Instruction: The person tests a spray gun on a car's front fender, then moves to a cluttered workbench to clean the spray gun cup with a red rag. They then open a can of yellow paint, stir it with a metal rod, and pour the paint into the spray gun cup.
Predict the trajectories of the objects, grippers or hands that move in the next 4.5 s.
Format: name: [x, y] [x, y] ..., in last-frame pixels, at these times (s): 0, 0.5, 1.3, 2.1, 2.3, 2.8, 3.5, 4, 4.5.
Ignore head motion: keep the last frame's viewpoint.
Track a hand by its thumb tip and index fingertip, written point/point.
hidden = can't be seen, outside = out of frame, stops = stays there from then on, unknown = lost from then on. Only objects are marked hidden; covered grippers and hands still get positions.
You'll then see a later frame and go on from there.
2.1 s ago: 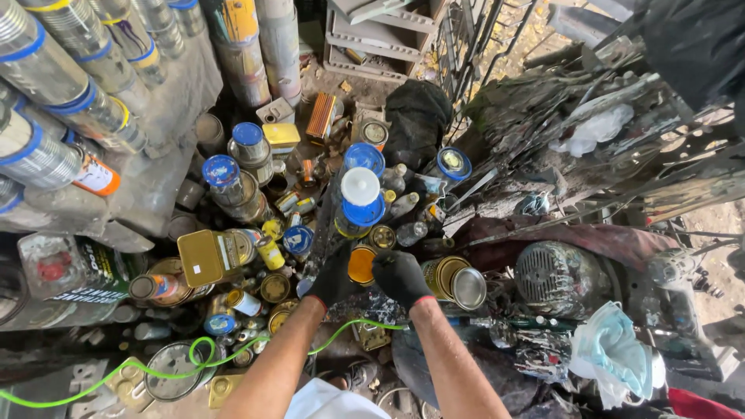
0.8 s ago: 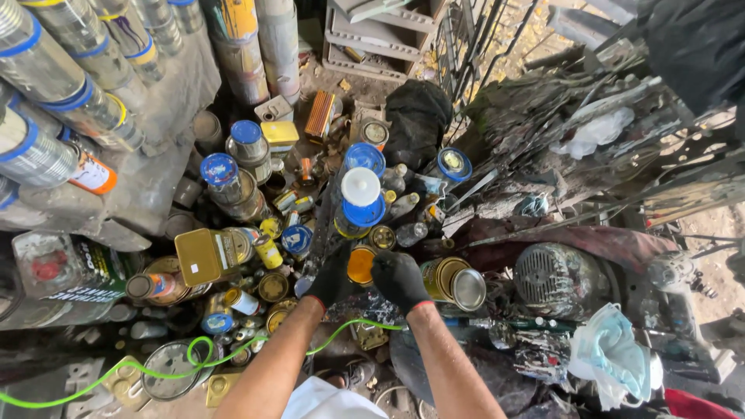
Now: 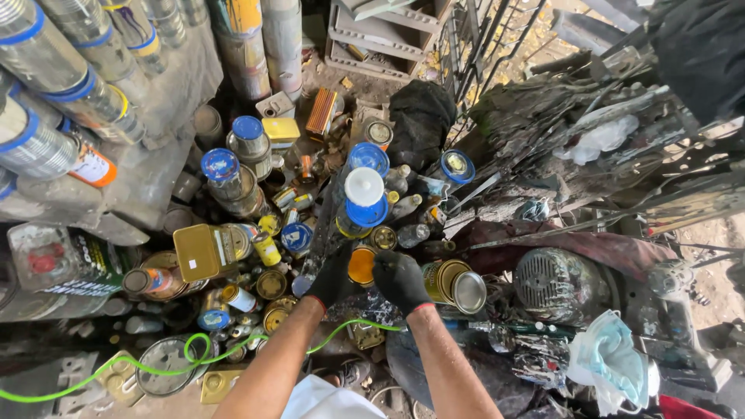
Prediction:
open can of yellow paint: [361, 267] [358, 270] [359, 269] [363, 265] [364, 266] [363, 269] [393, 290] [504, 357] outside
metal stirring rod: [380, 262] [385, 265] [388, 267] [396, 267] [401, 273] [405, 281] [454, 300] [609, 390] outside
left hand: [364, 290]/[353, 243] [365, 288]/[355, 241] [365, 287]/[355, 240] [366, 291]/[356, 236] [366, 289]/[359, 238] [370, 284]/[355, 238] [384, 312]/[389, 250] [485, 399]/[532, 309] outside/[643, 376]
right hand: [372, 265]/[373, 260] [367, 267]/[367, 262] [371, 267]/[369, 261] [375, 267]/[374, 261] [377, 271]/[377, 266] [384, 276]/[384, 276] [375, 346]/[424, 285] [451, 371]/[539, 354] outside

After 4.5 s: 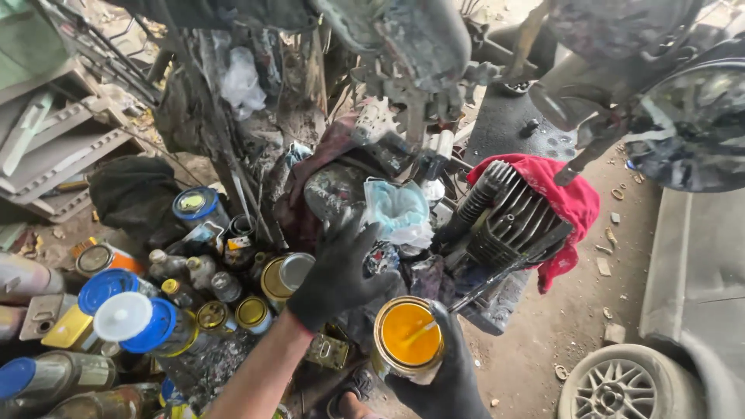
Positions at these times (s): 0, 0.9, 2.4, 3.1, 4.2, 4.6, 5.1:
open can of yellow paint: [409, 338] [418, 312] [418, 310] [421, 319] [406, 333] [358, 399] outside
metal stirring rod: [489, 286] [507, 228] [489, 240] [497, 245] [441, 213] [337, 260] [282, 340]
spray gun with mask-covered cup: [391, 219] [372, 231] [374, 227] [388, 207] [294, 340] outside outside
left hand: [395, 276]/[378, 222] [340, 265]/[332, 238] [339, 263]/[341, 253] [345, 250]/[344, 236] [247, 418]/[236, 405] outside outside
right hand: [388, 371]/[426, 306] [412, 351]/[447, 279] [409, 350]/[442, 279] [413, 359]/[447, 287] [431, 406]/[414, 319] outside/[344, 347] outside

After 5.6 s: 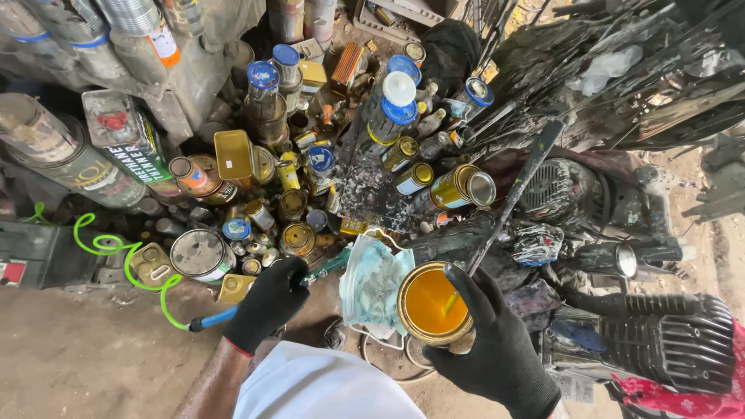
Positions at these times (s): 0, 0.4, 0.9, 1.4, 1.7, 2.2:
metal stirring rod: [506, 209] [490, 207] [472, 206] [478, 208] stops
right hand: [432, 349]/[455, 269] [428, 348]/[445, 266] [426, 347]/[438, 262] [428, 350]/[439, 264] stops

